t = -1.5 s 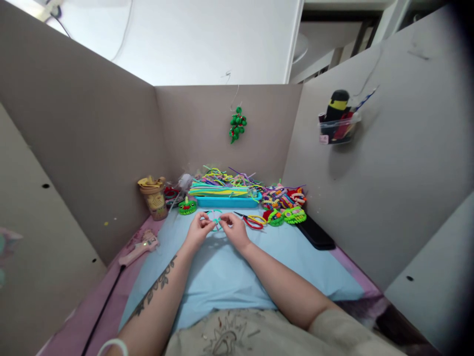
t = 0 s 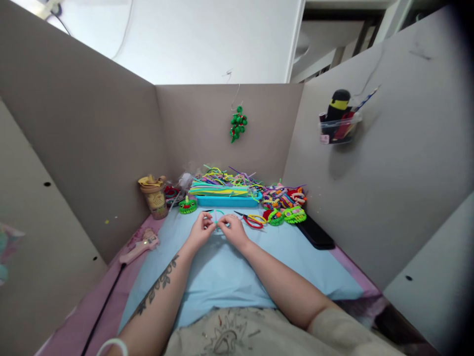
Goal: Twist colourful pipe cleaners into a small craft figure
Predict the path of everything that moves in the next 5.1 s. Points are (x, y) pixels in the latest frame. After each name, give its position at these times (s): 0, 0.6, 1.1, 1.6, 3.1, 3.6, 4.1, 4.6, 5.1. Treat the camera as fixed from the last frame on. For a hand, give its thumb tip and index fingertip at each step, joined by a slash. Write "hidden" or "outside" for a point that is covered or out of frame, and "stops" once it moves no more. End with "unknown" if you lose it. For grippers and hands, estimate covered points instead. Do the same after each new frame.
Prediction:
turquoise pipe cleaner: (216, 220) (209, 224) (211, 224) (218, 226) (219, 216) (221, 214) (218, 214) (211, 209) (211, 210)
left hand: (218, 225)/(212, 219) (205, 216)/(196, 214) (210, 217)/(202, 215) (215, 221)/(207, 216) (218, 224)/(211, 219) (213, 219)/(207, 215) (215, 219)/(206, 214) (208, 216)/(198, 213) (209, 217)/(199, 214)
right hand: (220, 222)/(219, 226) (216, 230)/(216, 233) (222, 217)/(215, 223) (218, 224)/(216, 223) (222, 218)/(223, 219) (225, 214)/(226, 221) (223, 218)/(224, 219) (227, 245)/(227, 247) (232, 214)/(230, 215)

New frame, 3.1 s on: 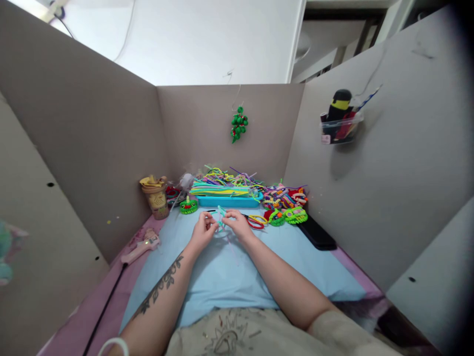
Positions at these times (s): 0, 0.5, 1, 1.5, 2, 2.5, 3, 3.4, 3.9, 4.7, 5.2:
turquoise pipe cleaner: (220, 217) (222, 214) (219, 214) (212, 209) (212, 210) (218, 213) stops
left hand: (219, 225)/(212, 220) (214, 219)/(208, 216) (217, 220)/(207, 214) (209, 216)/(199, 213) (210, 217)/(201, 215) (214, 219)/(205, 215) stops
right hand: (223, 219)/(224, 219) (226, 214)/(227, 221) (224, 219)/(225, 220) (228, 246)/(228, 248) (233, 215)/(231, 216) (223, 221)/(220, 223) stops

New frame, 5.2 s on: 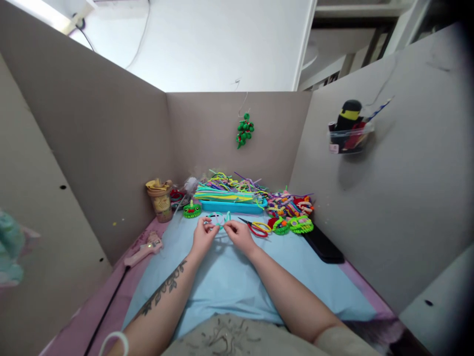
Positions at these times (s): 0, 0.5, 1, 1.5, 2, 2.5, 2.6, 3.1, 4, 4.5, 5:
right hand: (226, 227)/(223, 230) (229, 224)/(227, 224) (226, 226)/(228, 229) (225, 226)/(228, 229) (225, 226)/(228, 230) (227, 226)/(228, 229) (227, 226)/(228, 229) (225, 226)/(227, 231) (234, 224)/(234, 225) (232, 223)/(232, 225) (227, 229)/(228, 225)

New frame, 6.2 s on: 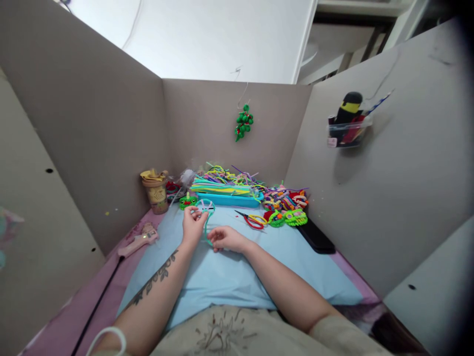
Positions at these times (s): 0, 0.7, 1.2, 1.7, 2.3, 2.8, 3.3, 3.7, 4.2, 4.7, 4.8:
turquoise pipe cleaner: (207, 215) (219, 215) (222, 222) (222, 223) (223, 223) (223, 223) (221, 223) (221, 224) (212, 217) (210, 222) (210, 221)
left hand: (208, 213)/(198, 209) (215, 216)/(206, 213) (219, 219)/(212, 219) (220, 220)/(214, 219) (220, 220)/(214, 218) (220, 220)/(215, 219) (220, 221)/(214, 218) (220, 221)/(215, 218) (209, 212)/(202, 212) (205, 214)/(199, 212) (205, 214)/(198, 212)
right hand: (213, 246)/(210, 238) (242, 208)/(239, 210) (223, 218)/(222, 217) (224, 218)/(221, 217) (224, 218)/(223, 218) (224, 218)/(221, 218) (224, 219)/(220, 220) (224, 220)/(222, 220) (218, 230)/(211, 227) (212, 232)/(210, 237) (215, 228)/(211, 231)

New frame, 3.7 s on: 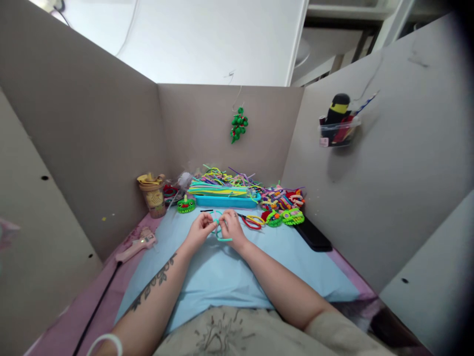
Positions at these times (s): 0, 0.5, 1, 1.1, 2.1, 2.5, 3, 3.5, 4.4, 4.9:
turquoise pipe cleaner: (218, 225) (210, 219) (207, 225) (207, 223) (217, 214) (217, 221) (219, 212) (219, 214) (218, 218) (217, 221)
left hand: (218, 223)/(212, 220) (206, 214)/(199, 215) (203, 217)/(196, 215) (203, 216)/(196, 214) (217, 222)/(209, 218) (217, 225)/(211, 220) (216, 221)/(209, 214) (216, 221)/(207, 214) (216, 222)/(209, 216) (217, 222)/(211, 219)
right hand: (222, 221)/(219, 222) (216, 232)/(209, 229) (210, 234)/(208, 239) (212, 230)/(209, 233) (221, 219)/(222, 221) (219, 221)/(220, 224) (224, 215)/(223, 217) (223, 216)/(223, 219) (219, 222)/(216, 224) (220, 221)/(218, 223)

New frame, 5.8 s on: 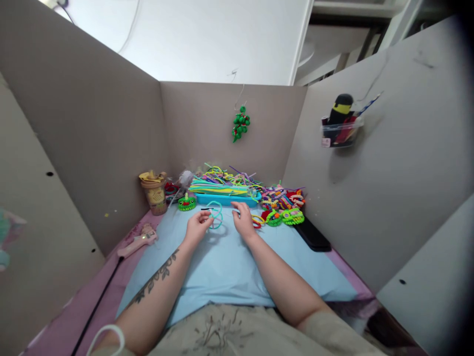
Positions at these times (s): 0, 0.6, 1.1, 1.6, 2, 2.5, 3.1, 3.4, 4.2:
turquoise pipe cleaner: (216, 214) (226, 224) (219, 216) (222, 220) (222, 220) (214, 216) (213, 220) (219, 227) (220, 226)
right hand: (235, 212)/(230, 204) (236, 214)/(230, 211) (229, 214)/(226, 211) (219, 220)/(219, 219) (217, 225)/(220, 220) (218, 224)/(221, 217) (217, 223)/(217, 223) (223, 219)/(222, 220) (221, 217)/(221, 219)

